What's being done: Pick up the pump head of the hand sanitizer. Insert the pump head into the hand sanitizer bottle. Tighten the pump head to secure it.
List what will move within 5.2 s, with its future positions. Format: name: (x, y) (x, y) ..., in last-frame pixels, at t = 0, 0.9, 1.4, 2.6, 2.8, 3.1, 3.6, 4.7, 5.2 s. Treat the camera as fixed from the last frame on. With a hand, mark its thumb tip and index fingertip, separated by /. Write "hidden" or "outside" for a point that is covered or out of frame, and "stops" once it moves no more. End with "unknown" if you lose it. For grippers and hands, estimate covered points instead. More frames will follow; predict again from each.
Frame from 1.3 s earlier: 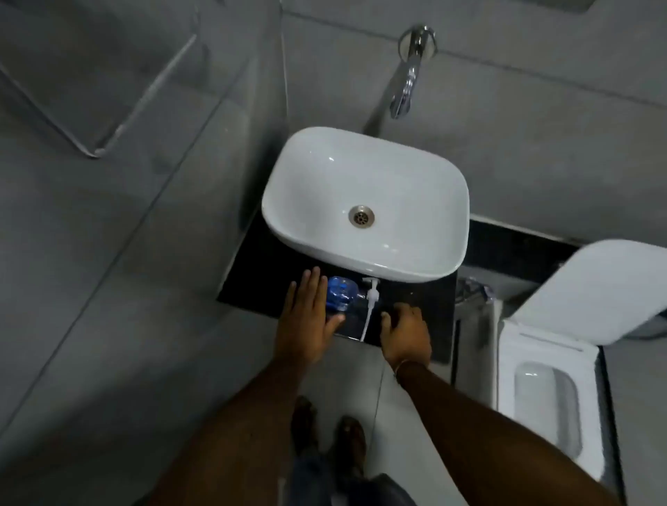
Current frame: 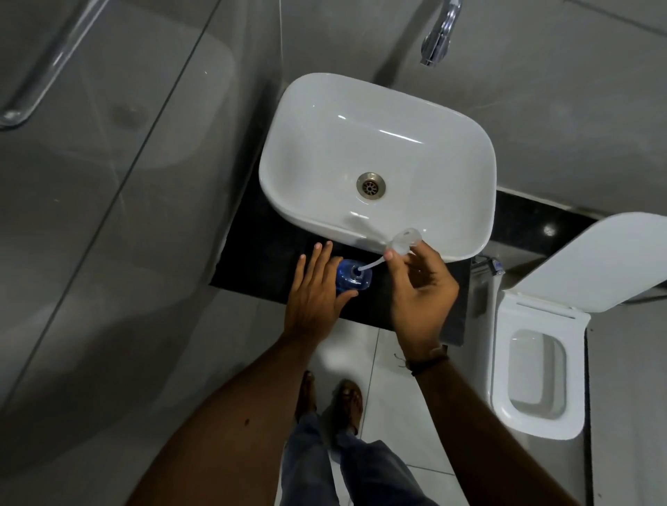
white pump head with tube: (402, 244) (359, 269) (360, 270) (359, 273) (360, 273) (360, 273) (359, 275) stops
right hand: (392, 255)/(405, 237) (357, 277)/(358, 260) (353, 280)/(360, 260) (352, 286)/(369, 268) (354, 286)/(362, 266) (352, 284)/(357, 264) (353, 281)/(355, 260) (352, 286)/(356, 256) (360, 280)/(344, 269)

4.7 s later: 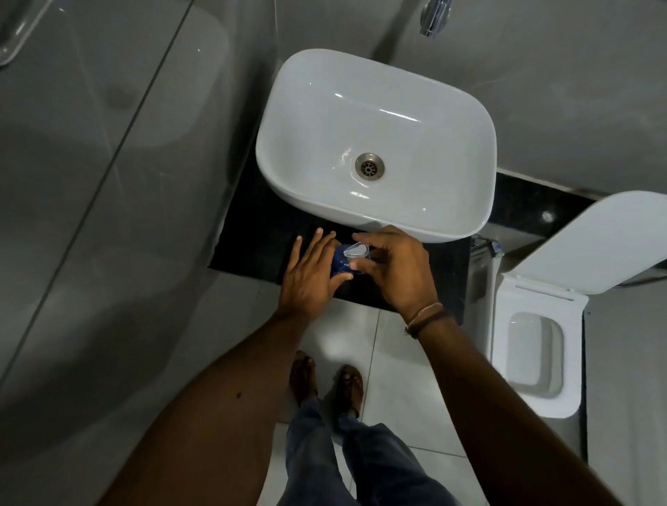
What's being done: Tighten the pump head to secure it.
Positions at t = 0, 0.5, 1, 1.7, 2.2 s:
white pump head with tube: (356, 251) (357, 256) (357, 258) (349, 250) (268, 219)
blue hand sanitizer bottle: (346, 260) (348, 261) (349, 262) (342, 257) (266, 227)
left hand: (349, 271)/(332, 241) (347, 271)/(333, 237) (347, 272)/(332, 236) (339, 272)/(330, 241) (262, 242)/(251, 213)
right hand: (352, 263)/(355, 233) (359, 257)/(344, 246) (365, 260)/(346, 248) (347, 279)/(356, 249) (276, 250)/(283, 220)

